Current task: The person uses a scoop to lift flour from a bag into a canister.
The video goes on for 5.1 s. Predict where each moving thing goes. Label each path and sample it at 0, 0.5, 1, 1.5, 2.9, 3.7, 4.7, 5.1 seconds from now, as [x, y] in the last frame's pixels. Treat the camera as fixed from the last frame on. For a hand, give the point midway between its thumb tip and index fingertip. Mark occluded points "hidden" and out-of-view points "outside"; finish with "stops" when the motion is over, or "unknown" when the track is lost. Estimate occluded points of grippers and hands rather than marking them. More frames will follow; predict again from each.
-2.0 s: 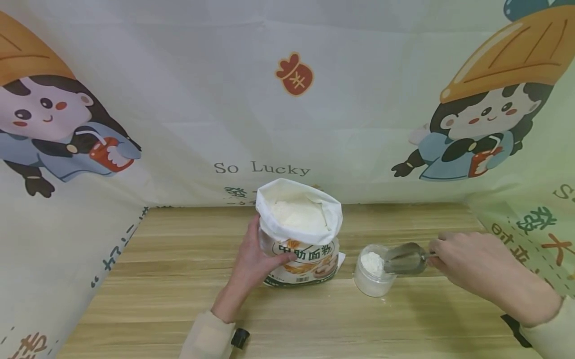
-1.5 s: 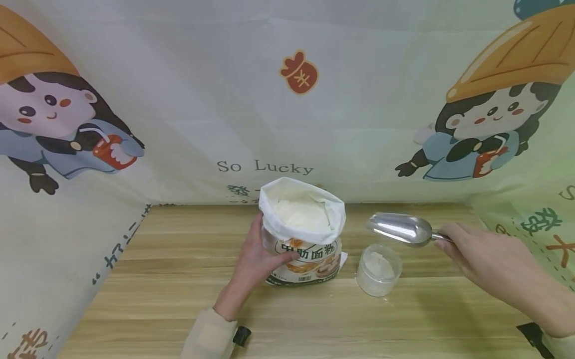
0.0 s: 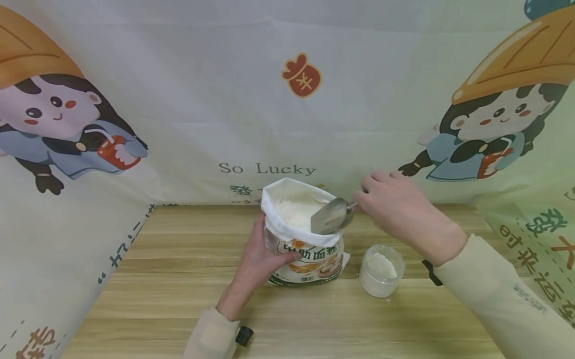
metal flour scoop: [336, 214] [326, 220] [317, 223] [311, 225] [317, 213] [330, 210] [343, 211] [357, 209]
right hand: [346, 207] [334, 214] [323, 219] [316, 222] [326, 211] [343, 213] [355, 215] [369, 214]

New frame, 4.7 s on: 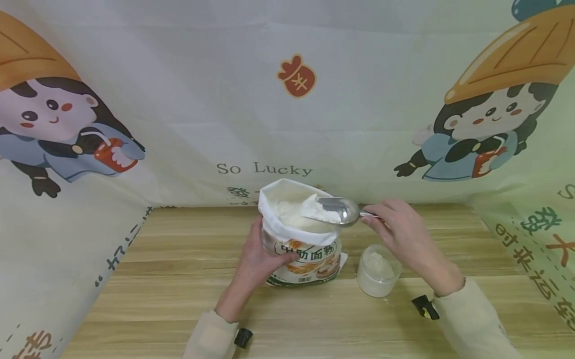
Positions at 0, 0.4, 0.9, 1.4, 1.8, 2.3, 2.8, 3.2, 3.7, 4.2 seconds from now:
metal flour scoop: [340, 211] [354, 209] [370, 212] [388, 221] [401, 234] [411, 247] [419, 259] [420, 261] [417, 260] [414, 259]
right hand: [352, 215] [366, 214] [381, 218] [398, 226] [408, 238] [416, 249] [423, 259] [422, 259] [421, 258] [420, 252]

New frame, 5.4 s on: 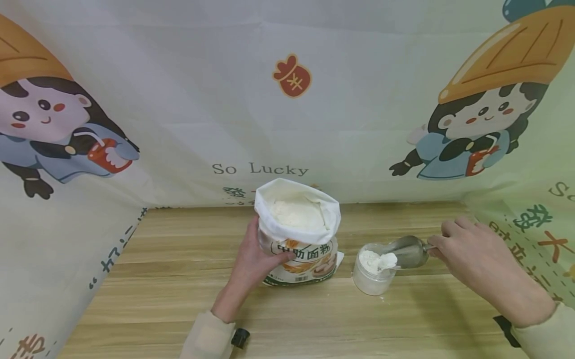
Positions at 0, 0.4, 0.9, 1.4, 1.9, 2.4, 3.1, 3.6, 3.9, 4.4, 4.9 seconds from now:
metal flour scoop: [411, 252] [412, 250] [406, 239] [388, 218] [354, 214] [340, 214] [333, 216] [325, 217] [320, 217] [315, 217] [314, 217]
right hand: [414, 248] [416, 247] [414, 238] [401, 224] [367, 215] [352, 215] [351, 212] [341, 213] [336, 212] [329, 210] [321, 212]

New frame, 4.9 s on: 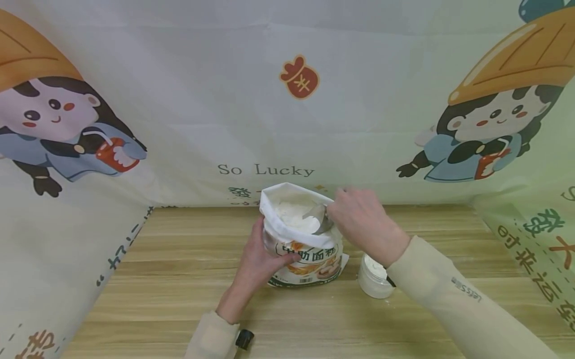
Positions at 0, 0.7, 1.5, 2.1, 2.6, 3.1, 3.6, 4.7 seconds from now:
metal flour scoop: [319, 218] [316, 219] [314, 219] [315, 213] [321, 211] [331, 205] [342, 205] [386, 220]
right hand: [326, 214] [321, 216] [321, 217] [326, 215] [331, 215] [343, 208] [354, 209] [393, 225]

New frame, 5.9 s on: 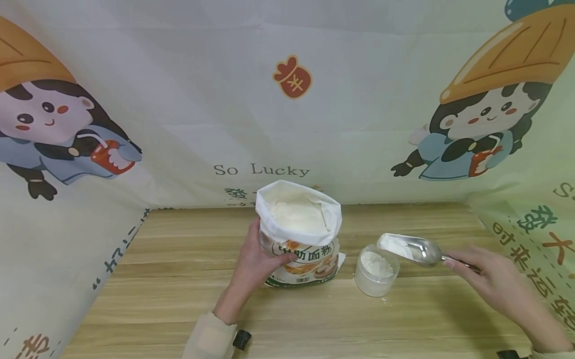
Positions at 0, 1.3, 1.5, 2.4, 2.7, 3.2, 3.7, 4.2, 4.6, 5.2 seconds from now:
metal flour scoop: [420, 250] [415, 260] [414, 260] [408, 257] [410, 255] [415, 251] [415, 248] [420, 244] [426, 245] [423, 255]
right hand: [425, 254] [419, 257] [419, 256] [412, 253] [414, 252] [418, 248] [420, 247] [426, 250] [430, 254] [425, 261]

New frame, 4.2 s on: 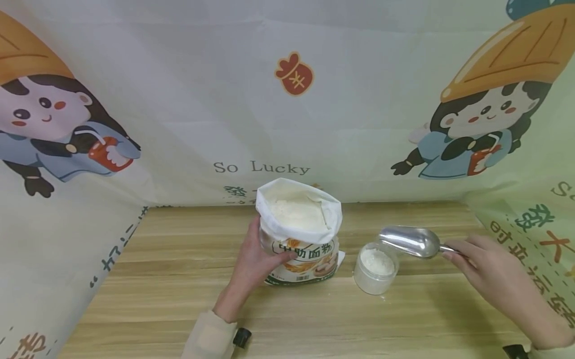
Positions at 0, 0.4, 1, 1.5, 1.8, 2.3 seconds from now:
metal flour scoop: [420, 242] [426, 243] [422, 253] [423, 255] [423, 256] hidden
right hand: [426, 248] [429, 252] [424, 260] stops

